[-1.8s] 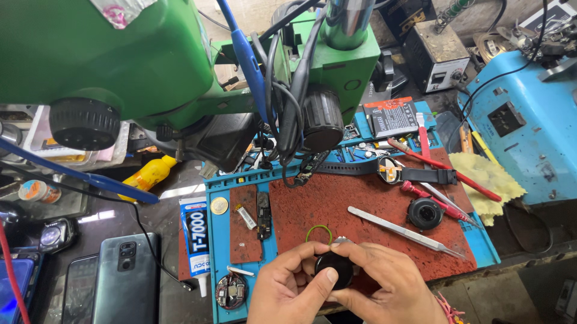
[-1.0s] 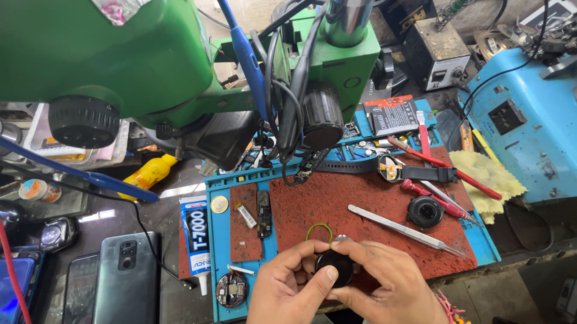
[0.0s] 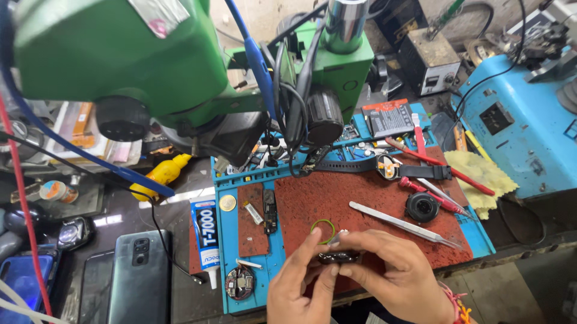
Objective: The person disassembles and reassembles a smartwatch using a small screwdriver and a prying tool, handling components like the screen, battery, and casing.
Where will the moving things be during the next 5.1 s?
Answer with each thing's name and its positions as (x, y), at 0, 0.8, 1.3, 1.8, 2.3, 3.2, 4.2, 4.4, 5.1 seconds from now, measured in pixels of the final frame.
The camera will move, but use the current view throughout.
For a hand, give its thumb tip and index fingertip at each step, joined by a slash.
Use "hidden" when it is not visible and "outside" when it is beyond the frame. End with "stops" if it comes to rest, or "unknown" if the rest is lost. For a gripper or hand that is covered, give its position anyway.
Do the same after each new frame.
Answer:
round black smartwatch case: (338, 257) (308, 208) stops
round watch back with circuit board and battery: (239, 282) (239, 282) (239, 282) (241, 287) (301, 289) (305, 294) (310, 290) stops
smartwatch body with black strap: (388, 167) (388, 167) (388, 167) (380, 169) (386, 157) (376, 164) stops
left hand: (333, 269)/(317, 233) (315, 277)/(323, 269) (290, 306)/(292, 293) (246, 311)/(231, 282) (305, 315)/(289, 283) (306, 315)/(296, 277) (322, 312)/(298, 284) (320, 310)/(298, 285) (318, 312)/(303, 291)
right hand: (346, 270)/(343, 237) (349, 229)/(348, 208) (407, 208)/(413, 185) (387, 187)/(383, 156) (384, 178)/(374, 148) (327, 288)/(312, 267) (326, 315)/(318, 297) (327, 316)/(317, 297) (321, 307)/(314, 290)

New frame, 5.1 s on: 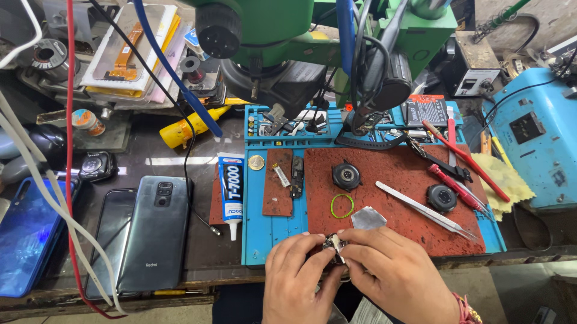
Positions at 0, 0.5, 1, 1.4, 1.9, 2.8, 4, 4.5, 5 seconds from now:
round watch back with circuit board and battery: (334, 248) (343, 257) (353, 271) (354, 274) (357, 276) (361, 281) (360, 287) (356, 283) (356, 282)
left hand: (340, 272)/(331, 250) (340, 270)/(335, 258) (350, 284)/(348, 280) (351, 289)/(349, 285) (356, 292)/(351, 286) (352, 302)/(354, 293) (366, 308)/(353, 289) (360, 309)/(346, 279) (360, 307)/(348, 274)
right hand: (348, 266)/(345, 248) (351, 264)/(352, 245) (363, 269)/(368, 262) (366, 266)/(368, 265) (368, 266)/(373, 267) (374, 282)/(375, 271) (373, 283)/(374, 271) (383, 301)/(367, 268) (374, 288)/(369, 266)

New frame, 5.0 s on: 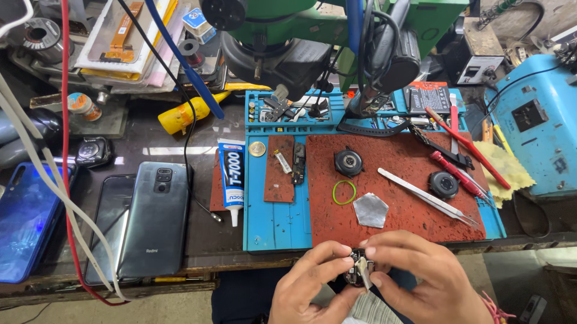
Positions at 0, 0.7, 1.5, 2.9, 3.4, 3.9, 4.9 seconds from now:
round watch back with circuit board and battery: (358, 268) (355, 269) (356, 277) (344, 255) (340, 240) (347, 235) (340, 233)
smartwatch body with black strap: (419, 134) (419, 134) (419, 134) (419, 134) (437, 122) (518, 154) (400, 309)
left hand: (360, 293)/(349, 260) (358, 294)/(347, 262) (363, 305)/(350, 270) (354, 259)/(360, 242) (345, 250)/(342, 197) (344, 248)/(352, 200) (380, 311)/(390, 281)
right hand: (375, 274)/(371, 252) (370, 289)/(367, 270) (365, 285)/(370, 278) (453, 161)/(458, 144) (445, 139)/(451, 127) (540, 178)/(559, 169) (420, 319)/(417, 276)

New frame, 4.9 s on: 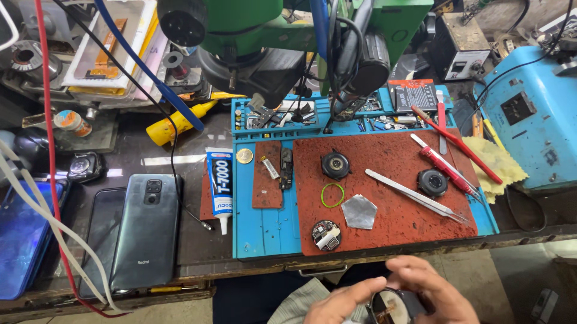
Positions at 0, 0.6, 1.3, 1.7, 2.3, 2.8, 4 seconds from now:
round watch back with circuit board and battery: (326, 235) (326, 235) (330, 234) (338, 249) (356, 276) (366, 283) (373, 293)
left hand: (367, 310)/(377, 279) (379, 312)/(388, 290) (334, 244)/(320, 214) (343, 254)/(333, 243) (363, 280)/(362, 257) (379, 303)/(371, 260) (376, 300)/(380, 273)
right hand: (410, 316)/(406, 273) (397, 312)/(381, 279) (409, 318)/(388, 286) (393, 313)/(391, 276) (403, 323)/(388, 278) (408, 314)/(390, 278) (407, 323)/(390, 287)

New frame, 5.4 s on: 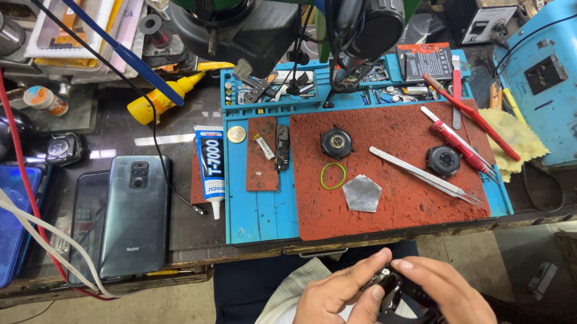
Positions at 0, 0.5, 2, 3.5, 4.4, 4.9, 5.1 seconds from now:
round watch back with circuit board and battery: (382, 283) (380, 281) (370, 275) (373, 277) (355, 212) (362, 218) (359, 215)
smartwatch body with black strap: (390, 293) (386, 288) (370, 273) (373, 273) (355, 212) (363, 221) (362, 219)
left hand: (375, 288)/(381, 255) (363, 296)/(380, 257) (359, 279)/(354, 269) (351, 274)/(362, 259) (338, 248)/(308, 202) (355, 237)/(358, 191) (354, 235)/(351, 195)
right hand: (411, 298)/(402, 265) (410, 305)/(400, 267) (399, 291)/(415, 247) (385, 302)/(414, 273) (383, 222)/(376, 197) (379, 237)/(382, 219) (382, 235)/(381, 217)

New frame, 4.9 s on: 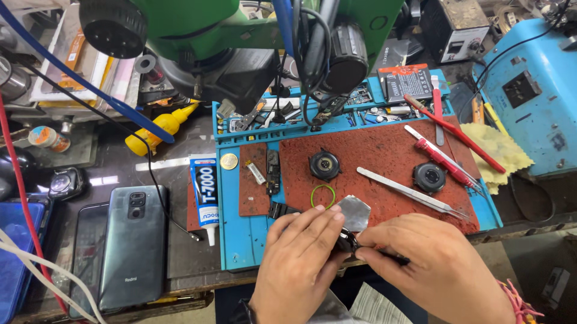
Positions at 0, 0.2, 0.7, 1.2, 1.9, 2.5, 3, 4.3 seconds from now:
round watch back with circuit board and battery: (346, 240) (344, 237) (343, 237) (343, 239) (339, 234) (335, 230) (332, 227) (339, 223)
smartwatch body with black strap: (347, 243) (346, 241) (347, 238) (348, 238) (342, 233) (337, 229) (340, 227) (342, 221)
silver metal tweezers: (410, 193) (410, 193) (410, 193) (406, 190) (492, 181) (464, 225) (402, 254) (391, 223)
left hand: (342, 259)/(339, 215) (341, 257)/(334, 219) (340, 256)/(334, 224) (340, 254)/(332, 224) (343, 248)/(329, 209) (342, 247)/(323, 201) (342, 252)/(304, 192) (346, 252)/(314, 191)
right hand: (364, 258)/(366, 240) (366, 256)/(364, 238) (385, 246)/(387, 220) (426, 208)/(433, 193) (484, 238)/(458, 209) (433, 238)/(437, 222) (371, 234)/(371, 219) (364, 238)/(358, 212)

